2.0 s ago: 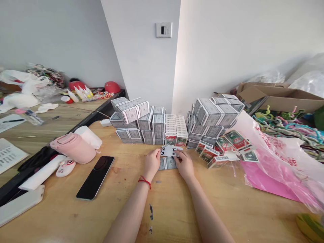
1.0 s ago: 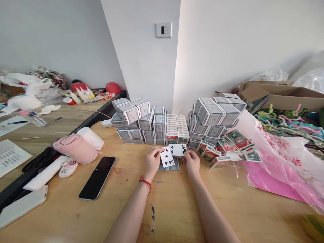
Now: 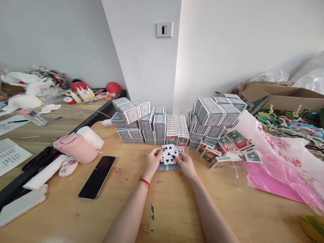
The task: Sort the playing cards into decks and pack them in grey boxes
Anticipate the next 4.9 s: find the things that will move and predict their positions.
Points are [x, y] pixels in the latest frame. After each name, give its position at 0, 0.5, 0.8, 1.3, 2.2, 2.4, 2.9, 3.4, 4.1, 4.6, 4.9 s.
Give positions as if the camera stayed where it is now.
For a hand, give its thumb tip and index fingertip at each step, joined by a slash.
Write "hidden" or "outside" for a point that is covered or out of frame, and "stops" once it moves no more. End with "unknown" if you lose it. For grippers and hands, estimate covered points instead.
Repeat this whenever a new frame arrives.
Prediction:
left hand: [163, 151]/[163, 149] [166, 153]/[166, 155] [166, 153]/[166, 155] [166, 154]/[166, 156] [167, 154]/[166, 158] [164, 155]/[164, 160] [164, 157]/[167, 157] [169, 158]/[170, 158] [170, 156]/[169, 158] [170, 156]/[166, 160] [166, 154]/[168, 156]

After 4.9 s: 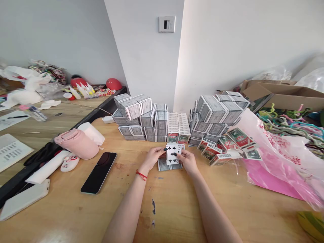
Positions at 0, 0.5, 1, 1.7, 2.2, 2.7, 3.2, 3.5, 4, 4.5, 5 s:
left hand: [167, 150]/[169, 153] [167, 152]/[166, 156] [171, 151]/[169, 156] [174, 155]/[171, 159] [174, 155]/[172, 160] [173, 154]/[171, 158] [173, 154]/[170, 160] [174, 155]/[171, 159] [170, 152]/[168, 156] stops
right hand: [176, 154]/[177, 155] [175, 156]/[177, 157] [177, 153]/[179, 155] [181, 150]/[182, 152] [180, 151]/[181, 152] [179, 151]/[180, 153] [179, 152]/[180, 154] [180, 152]/[180, 154] [177, 152]/[178, 154] [178, 153]/[176, 150] [178, 153]/[178, 146]

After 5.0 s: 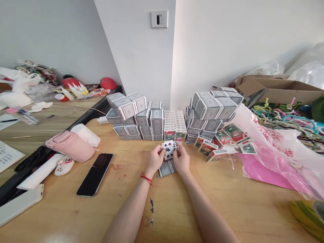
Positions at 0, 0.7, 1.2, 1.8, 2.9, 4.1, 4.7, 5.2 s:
black club playing cards: [169, 150] [171, 150] [170, 148] [170, 149] [169, 150] [163, 153] [167, 150] [168, 150]
left hand: [166, 150]/[164, 155] [172, 156]/[170, 160] [167, 151]/[166, 156] [169, 151]/[167, 157] [165, 149]/[165, 151] [170, 150]/[169, 148] [166, 149]/[164, 141] [165, 150]/[163, 140]
right hand: [175, 151]/[175, 144] [177, 151]/[177, 147] [177, 149]/[175, 147] [177, 151]/[175, 148] [176, 149]/[172, 153] [168, 157]/[168, 160] [169, 154]/[169, 155] [173, 152]/[170, 150]

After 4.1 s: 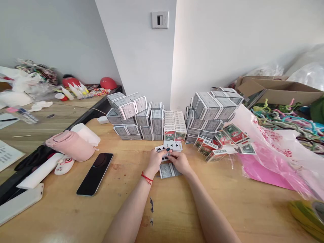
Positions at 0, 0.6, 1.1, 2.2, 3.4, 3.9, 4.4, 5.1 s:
black club playing cards: [163, 153] [166, 150] [168, 150] [168, 151] [169, 153] [170, 153] [165, 156] [167, 160]
left hand: [170, 150]/[169, 148] [166, 149]/[164, 141] [165, 149]/[163, 140] [165, 149]/[163, 140] [166, 150]/[166, 147] [165, 150]/[166, 147] [162, 150]/[165, 150] [165, 153]/[169, 152]
right hand: [168, 157]/[168, 160] [169, 154]/[169, 155] [173, 152]/[170, 149] [173, 152]/[173, 142] [174, 150]/[172, 145] [174, 150]/[173, 148] [172, 151]/[172, 151] [173, 154]/[176, 156]

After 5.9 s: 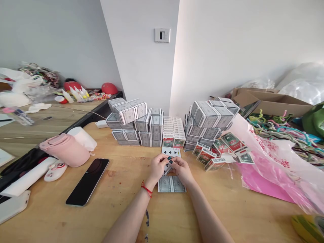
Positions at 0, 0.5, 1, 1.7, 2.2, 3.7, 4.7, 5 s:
left hand: [170, 158]/[171, 161] [169, 159]/[170, 162] [167, 160]/[168, 163] [168, 155]/[168, 155] [169, 156]/[168, 161] [166, 154]/[168, 155] [163, 157]/[165, 159] [163, 158]/[166, 156]

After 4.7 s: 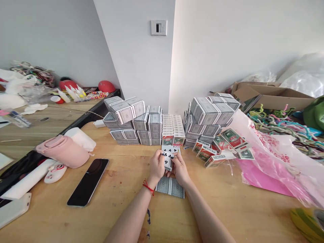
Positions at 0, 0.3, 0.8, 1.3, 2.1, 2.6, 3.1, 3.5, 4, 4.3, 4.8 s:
black club playing cards: [168, 160] [167, 161] [167, 164] [168, 165] [167, 162] [166, 164] stops
left hand: [163, 156]/[165, 158] [163, 156]/[166, 155] [164, 157]/[166, 157] [166, 157]/[167, 160] [168, 154]/[168, 155] [168, 155]/[168, 157] [168, 156]/[170, 157] [169, 158]/[170, 159] [168, 156]/[168, 157] stops
right hand: [171, 158]/[171, 158] [172, 158]/[172, 158] [171, 159]/[171, 158] [170, 157]/[167, 159] [169, 157]/[166, 158] [168, 159]/[164, 160] [167, 161]/[164, 165] [167, 162]/[166, 167] [166, 162]/[163, 162] [167, 161]/[164, 162] [168, 161]/[167, 166]

